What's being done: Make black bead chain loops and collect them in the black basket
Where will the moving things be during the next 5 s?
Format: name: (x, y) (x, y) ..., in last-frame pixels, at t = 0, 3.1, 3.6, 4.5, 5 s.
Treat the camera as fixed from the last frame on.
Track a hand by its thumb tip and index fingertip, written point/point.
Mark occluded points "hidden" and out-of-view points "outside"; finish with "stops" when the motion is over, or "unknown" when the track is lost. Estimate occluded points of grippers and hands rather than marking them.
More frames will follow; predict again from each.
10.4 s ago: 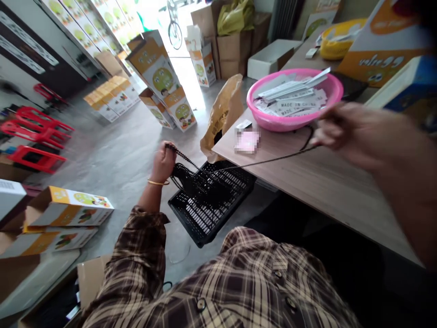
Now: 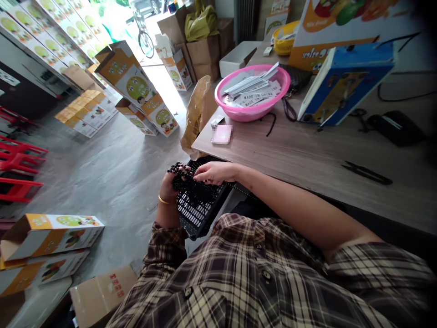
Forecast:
long tangled bunch of black bead chain: (187, 181) (207, 190) (194, 181) (193, 177) (191, 185)
left hand: (180, 165)/(182, 171) (214, 193)/(208, 191) (183, 176)/(183, 181) (181, 169)/(183, 167) (180, 178)/(181, 177)

